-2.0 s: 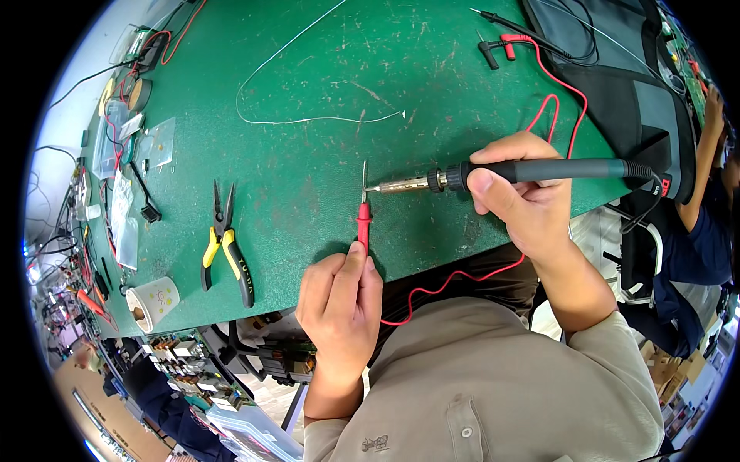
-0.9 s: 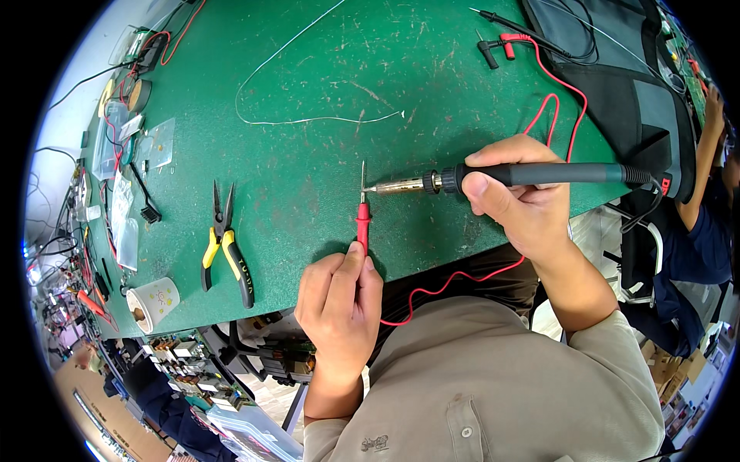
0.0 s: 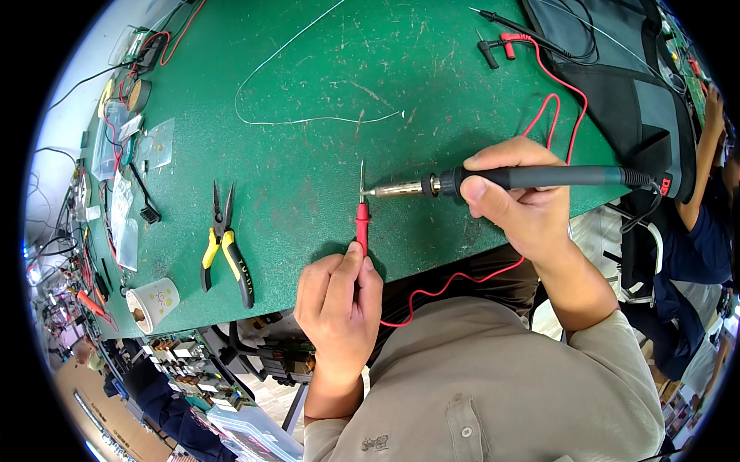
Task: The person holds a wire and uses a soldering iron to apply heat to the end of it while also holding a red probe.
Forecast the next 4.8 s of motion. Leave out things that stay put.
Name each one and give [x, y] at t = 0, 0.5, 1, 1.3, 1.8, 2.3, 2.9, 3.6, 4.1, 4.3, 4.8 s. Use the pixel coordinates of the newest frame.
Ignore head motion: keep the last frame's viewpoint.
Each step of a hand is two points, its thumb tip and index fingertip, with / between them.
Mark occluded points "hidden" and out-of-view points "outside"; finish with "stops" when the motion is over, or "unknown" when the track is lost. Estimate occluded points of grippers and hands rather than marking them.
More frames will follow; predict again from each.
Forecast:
soldering iron: [504, 178] [504, 181] [505, 180] [505, 180] [518, 151] [525, 137] [529, 137] [529, 154] [513, 171] stops
red test probe with lead: [363, 229] [363, 229] [363, 229] [364, 231] [356, 234] [319, 211] [323, 215] [348, 229] [355, 230] [356, 228] [351, 225]
right hand: [465, 191]/[472, 172] [465, 194]/[472, 176] [465, 193]/[472, 175] [470, 189]/[476, 173] [520, 150]/[519, 140] [539, 133]/[532, 125] [539, 134]/[534, 125] [520, 148]/[519, 144] [475, 168]/[486, 168] [477, 167]/[487, 168] [482, 166]/[491, 165]

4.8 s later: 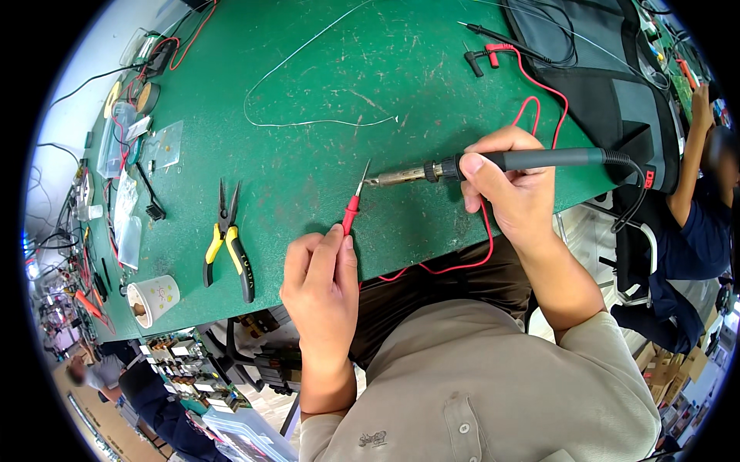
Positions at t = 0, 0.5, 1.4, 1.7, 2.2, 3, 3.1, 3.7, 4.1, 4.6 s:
soldering iron: [495, 162] [501, 161] [503, 156] [536, 138] [558, 113] [573, 128] [577, 128] [584, 128] [596, 115] [584, 96]
red test probe with lead: [348, 219] [338, 218] [336, 213] [357, 218] [428, 150] [431, 158] [431, 158] [404, 142] [383, 176] [414, 176]
silver solder wire: [287, 59] [287, 59] [287, 59] [287, 59] [287, 59] [362, 37] [367, 44] [351, 73] [346, 107] [351, 133]
left hand: [345, 241]/[338, 230] [339, 248]/[326, 226] [334, 243]/[324, 224] [346, 241]/[341, 221] [422, 174]/[420, 163] [379, 132]/[378, 127] [397, 140]/[396, 137] [413, 178]/[409, 174] [418, 206]/[416, 204] [438, 235]/[443, 232]
right hand: [466, 161]/[474, 160] [473, 156]/[480, 156] [472, 159]/[476, 155] [525, 128]/[524, 125] [553, 100]/[546, 97] [559, 111]/[557, 116] [564, 112]/[560, 116] [577, 111]/[571, 112] [598, 107]/[589, 102] [588, 86]/[576, 82]

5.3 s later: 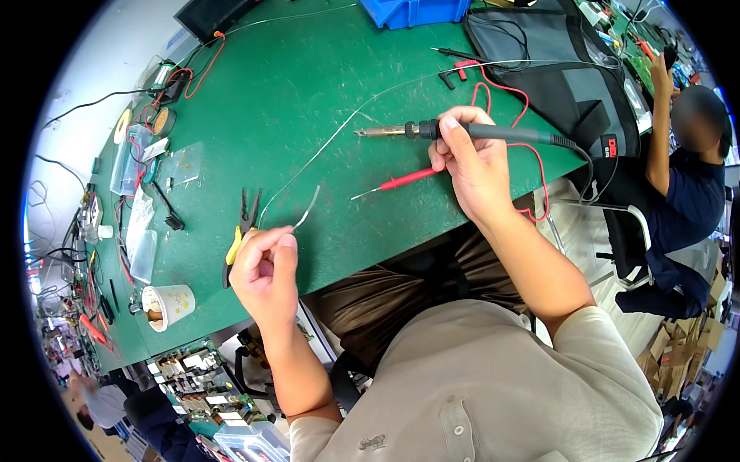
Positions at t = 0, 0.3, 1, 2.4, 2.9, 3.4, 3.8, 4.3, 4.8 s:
soldering iron: [462, 131] [467, 144] [465, 147] [457, 138] [458, 142] [459, 141] [458, 138] [473, 146] [464, 154]
silver solder wire: [314, 157] [316, 157] [317, 160] [314, 152] [311, 152] [308, 143] [312, 146] stops
left hand: [290, 238]/[289, 233] [325, 249]/[325, 241] [341, 248]/[341, 242] [342, 227]/[340, 221] [337, 228]/[337, 222] [336, 227]/[336, 223] [347, 248]/[348, 242] stops
right hand: [446, 117]/[443, 124] [449, 131]/[451, 143] [459, 130]/[455, 140] [447, 125]/[444, 132] [452, 127]/[445, 135] [453, 126]/[446, 134] [452, 123]/[443, 131] [469, 136]/[452, 132] [443, 165]/[444, 146]

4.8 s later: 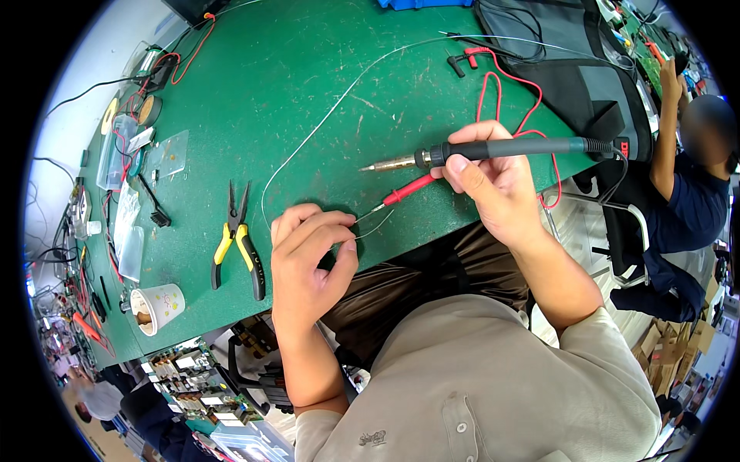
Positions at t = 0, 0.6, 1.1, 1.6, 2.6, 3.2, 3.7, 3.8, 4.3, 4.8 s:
soldering iron: [476, 150] [480, 157] [479, 163] [479, 164] [480, 168] stops
left hand: [345, 246]/[345, 239] [334, 243]/[336, 239] [332, 238]/[333, 233] [333, 237]/[333, 232] [332, 234]/[333, 229] [338, 232]/[338, 227] [340, 232]/[338, 228] [338, 234]/[337, 229] [336, 228]/[336, 225] [337, 227]/[337, 224]
right hand: [453, 161]/[454, 140] [456, 165]/[461, 152] [451, 171]/[463, 161] [449, 171]/[461, 163] [449, 172]/[463, 167] stops

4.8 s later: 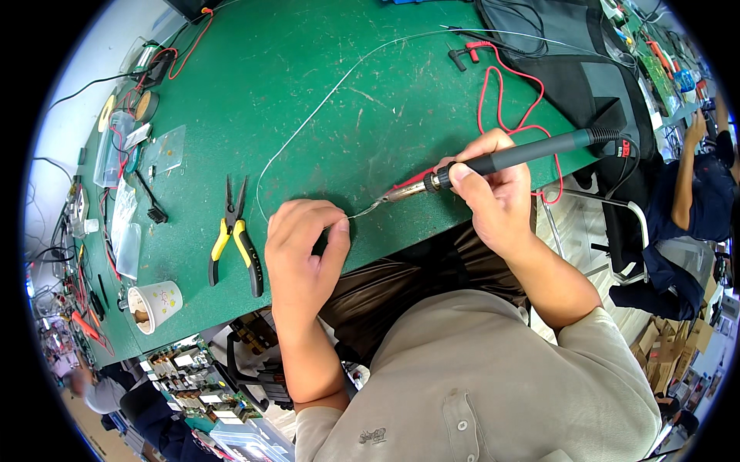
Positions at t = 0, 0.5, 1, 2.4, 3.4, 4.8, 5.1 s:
soldering iron: [483, 164] [483, 164] [484, 159] [482, 141] [476, 121] [524, 112] [537, 113]
silver solder wire: [297, 132] [293, 120] [291, 121] [287, 115] [293, 109] stops
left hand: [336, 222]/[336, 219] [301, 216]/[298, 211] [300, 213]/[296, 209] [286, 216]/[279, 199] [455, 233]/[454, 198] [459, 204]/[455, 174] [436, 222]/[437, 214]
right hand: [452, 168]/[466, 162] [451, 168]/[467, 162] [457, 162]/[469, 156] [464, 138]/[468, 138] [458, 114]/[463, 115] [523, 103]/[517, 108] [530, 103]/[526, 107]

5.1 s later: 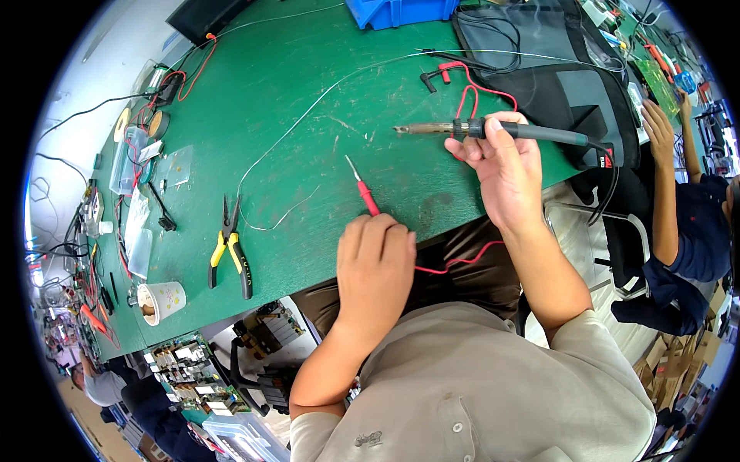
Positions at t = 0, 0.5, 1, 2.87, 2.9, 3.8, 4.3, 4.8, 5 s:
soldering iron: [499, 129] [494, 135] [485, 159] [484, 157] [483, 157] [546, 166] [570, 168] [528, 157] [494, 140]
red test probe with lead: [371, 204] [367, 203] [367, 212] [354, 212] [353, 212] [332, 209] [320, 208] stops
silver solder wire: [287, 132] [287, 132] [287, 132] [287, 132] [287, 132] [287, 132] [361, 149] [274, 40] [267, 71]
left hand: [405, 238]/[404, 231] [365, 231]/[358, 208] [361, 234]/[357, 223] [353, 232]/[346, 219] [351, 233]/[345, 219] [355, 145]/[343, 116] [371, 88]/[368, 84] [245, 61]/[237, 82] [232, 86]/[229, 105]
right hand: [491, 121]/[489, 125] [482, 129]/[480, 128] [459, 162]/[468, 152] [472, 151]/[475, 154] [472, 152]/[475, 155] [556, 164]/[551, 157] [582, 167]/[577, 157] [541, 158]/[534, 141] [499, 135]/[494, 125]

